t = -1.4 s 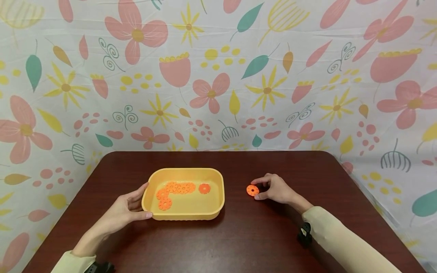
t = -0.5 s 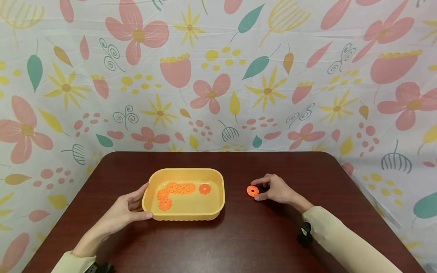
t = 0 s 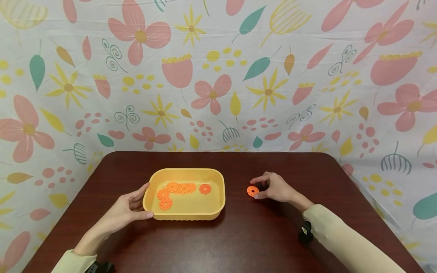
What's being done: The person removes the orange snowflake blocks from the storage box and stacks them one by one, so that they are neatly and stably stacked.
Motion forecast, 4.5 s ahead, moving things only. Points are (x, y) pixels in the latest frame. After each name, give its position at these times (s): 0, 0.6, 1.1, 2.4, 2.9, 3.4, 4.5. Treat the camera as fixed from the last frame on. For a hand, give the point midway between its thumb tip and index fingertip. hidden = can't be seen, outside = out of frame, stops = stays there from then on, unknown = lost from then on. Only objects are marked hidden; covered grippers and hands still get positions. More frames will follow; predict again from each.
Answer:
right hand: (259, 190) (244, 185) (225, 184) (195, 193) (192, 192) (192, 191) (190, 195)

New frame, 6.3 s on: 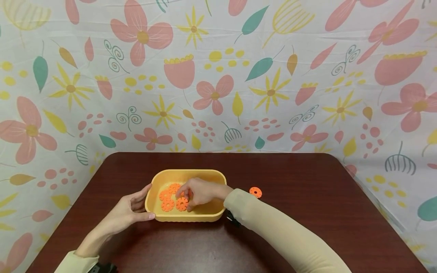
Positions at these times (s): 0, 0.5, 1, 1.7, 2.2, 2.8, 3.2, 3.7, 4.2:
orange snowflake block: (182, 203) (182, 203) (185, 198) (201, 190) (223, 186) (248, 185) (257, 189) (257, 192) (256, 193)
right hand: (189, 205) (189, 205) (193, 200) (208, 191) (231, 187) (255, 187) (265, 190) (265, 193) (264, 194)

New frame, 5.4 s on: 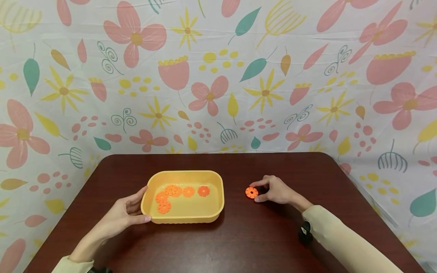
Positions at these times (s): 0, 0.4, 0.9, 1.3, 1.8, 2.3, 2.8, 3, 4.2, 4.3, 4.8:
right hand: (260, 193) (258, 193) (258, 193) (258, 193) (258, 194) (258, 194) (259, 193) (258, 193) (238, 185) (232, 185) (206, 192)

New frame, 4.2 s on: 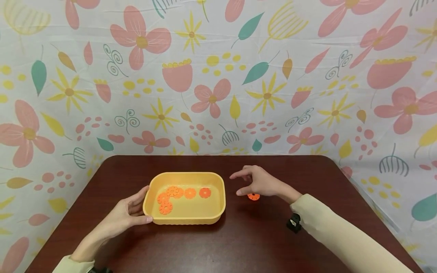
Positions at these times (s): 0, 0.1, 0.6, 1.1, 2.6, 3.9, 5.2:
right hand: (240, 187) (234, 187) (207, 193) (199, 195) (195, 200) stops

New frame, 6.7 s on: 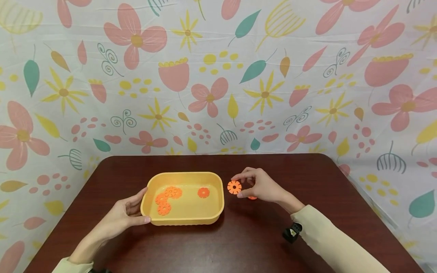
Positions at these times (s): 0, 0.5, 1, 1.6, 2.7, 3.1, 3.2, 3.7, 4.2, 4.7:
orange snowflake block: (234, 187) (250, 188) (256, 191) (252, 193) stops
right hand: (242, 189) (256, 188) (264, 192) (260, 193) (260, 193) (259, 193) (260, 193) (257, 187) (237, 187) (218, 189)

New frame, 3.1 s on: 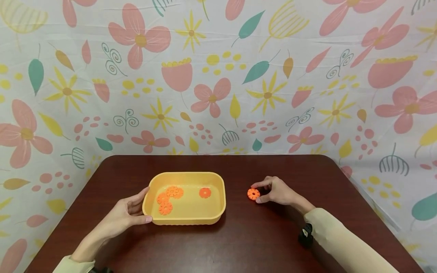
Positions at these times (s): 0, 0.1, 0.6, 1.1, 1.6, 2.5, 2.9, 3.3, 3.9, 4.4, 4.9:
dark orange snowflake block: (205, 193) (205, 193) (205, 193) (205, 193) (205, 193) (205, 193) (205, 193) (204, 192) (201, 194) (195, 200) (193, 201)
right hand: (261, 194) (261, 194) (259, 187) (239, 187) (220, 189) (210, 194) (210, 195) (210, 194) (208, 196) (201, 202) (201, 202)

